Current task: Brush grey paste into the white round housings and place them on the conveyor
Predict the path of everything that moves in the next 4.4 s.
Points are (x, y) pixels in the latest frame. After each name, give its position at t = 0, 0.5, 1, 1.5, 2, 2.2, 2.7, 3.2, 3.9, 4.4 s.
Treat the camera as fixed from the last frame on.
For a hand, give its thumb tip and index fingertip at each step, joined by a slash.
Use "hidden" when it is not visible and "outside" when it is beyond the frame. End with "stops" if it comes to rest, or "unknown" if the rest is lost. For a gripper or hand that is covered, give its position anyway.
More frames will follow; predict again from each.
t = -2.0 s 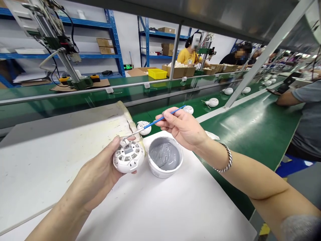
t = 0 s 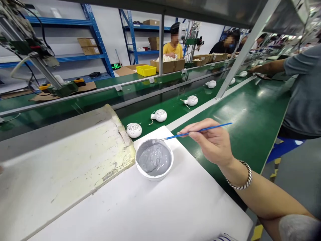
blue paintbrush: (191, 133) (173, 148) (168, 142) (167, 135) (166, 134) (166, 134) (148, 135) (169, 179) (153, 176) (155, 170)
white round housing: (134, 130) (134, 130) (132, 124) (106, 141) (106, 153) (100, 156) (115, 170) (116, 172) (122, 204) (127, 181)
right hand: (190, 133)/(190, 131) (170, 150)/(165, 154) (169, 139)/(168, 140) (172, 123)/(173, 128) (173, 125)/(174, 127) (173, 125)/(175, 127) (157, 123)/(161, 123) (164, 182)/(159, 194) (144, 175)/(129, 182) (145, 177)/(139, 175)

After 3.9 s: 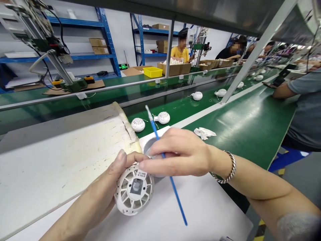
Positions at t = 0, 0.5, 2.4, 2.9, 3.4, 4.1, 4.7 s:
blue paintbrush: (166, 164) (167, 159) (193, 130) (190, 137) (175, 142) (177, 134) (174, 129)
white round housing: (134, 189) (139, 169) hidden hidden hidden hidden hidden
white round housing: (138, 125) (138, 125) (138, 125) (138, 117) (119, 124) (133, 136) (123, 143)
left hand: (124, 149)/(152, 157) (146, 166)/(139, 146) unknown
right hand: (158, 162)/(145, 167) (159, 164)/(152, 163) (188, 131)/(184, 131) (186, 139)/(183, 139) (172, 143)/(170, 146) (180, 126)/(181, 128) (182, 119)/(183, 123)

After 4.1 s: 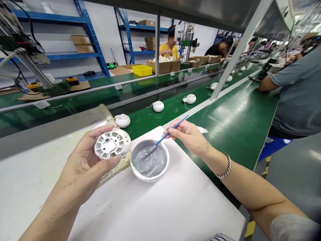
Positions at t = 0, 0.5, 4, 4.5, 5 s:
blue paintbrush: (165, 137) (162, 131) (189, 129) (166, 144) (164, 137)
white round housing: (112, 145) (103, 153) hidden hidden hidden
white round housing: (122, 121) (122, 121) (122, 121) (117, 114) (103, 146)
left hand: (123, 154)/(113, 128) (91, 129)/(109, 137) unknown
right hand: (167, 128)/(169, 130) (169, 121)/(171, 124) (176, 132)/(171, 131) (161, 146)/(158, 148) (162, 136)/(162, 135)

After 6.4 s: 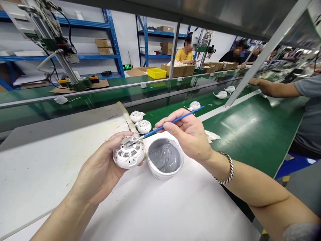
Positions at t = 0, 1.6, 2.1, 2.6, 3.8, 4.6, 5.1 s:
blue paintbrush: (165, 125) (154, 148) (210, 137) (193, 141) (184, 137) (180, 134) (160, 111)
white round housing: (144, 127) (144, 127) (144, 127) (144, 127) (135, 143) (118, 146) (131, 152)
right hand: (163, 123)/(168, 121) (159, 163)/(144, 162) (194, 138)/(188, 133) (186, 143)/(183, 143) (186, 130)/(186, 131) (185, 127)/(186, 129) (168, 105)/(170, 107)

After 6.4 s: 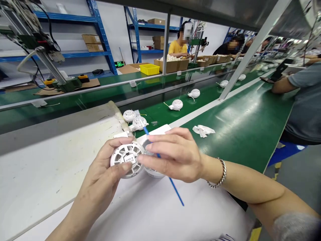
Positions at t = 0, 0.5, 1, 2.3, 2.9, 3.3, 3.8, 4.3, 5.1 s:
blue paintbrush: (160, 158) (187, 138) (179, 141) (171, 131) (173, 131) (173, 127) (148, 120) (180, 166) (167, 120)
white round housing: (139, 123) (139, 123) (139, 123) (111, 132) (120, 146) (116, 152) (124, 158) (125, 158) (126, 171)
right hand: (157, 157)/(143, 162) (177, 138)/(169, 136) (174, 145)/(169, 146) (176, 125)/(176, 128) (179, 125)/(180, 127) (177, 121)/(179, 124) (158, 107)/(159, 112) (165, 165)/(159, 175) (183, 103)/(180, 112)

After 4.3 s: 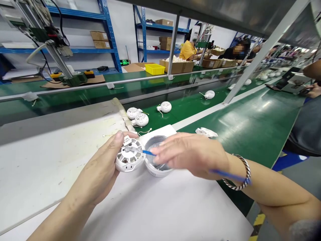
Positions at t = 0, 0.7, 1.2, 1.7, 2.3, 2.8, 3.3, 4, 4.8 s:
blue paintbrush: (187, 165) (176, 119) (165, 161) (177, 174) (176, 174) (196, 152) (191, 137) (174, 142) (181, 129)
white round housing: (129, 154) (131, 167) (136, 190) (135, 159) (138, 165) hidden hidden hidden hidden
white round housing: (141, 120) (141, 120) (141, 120) (141, 120) (141, 120) (141, 120) (141, 120) (119, 110) (140, 123)
left hand: (123, 132)/(135, 137) (119, 135)/(143, 146) (108, 145)/(153, 160) (136, 155)/(132, 138) (138, 163)/(132, 148) unknown
right hand: (172, 163)/(166, 173) (193, 104)/(189, 112) (148, 176)/(141, 173) (150, 166)/(145, 162) (157, 171)/(144, 162) (184, 144)/(171, 142) (183, 139)/(181, 138) (168, 146)/(168, 148) (188, 122)/(189, 125)

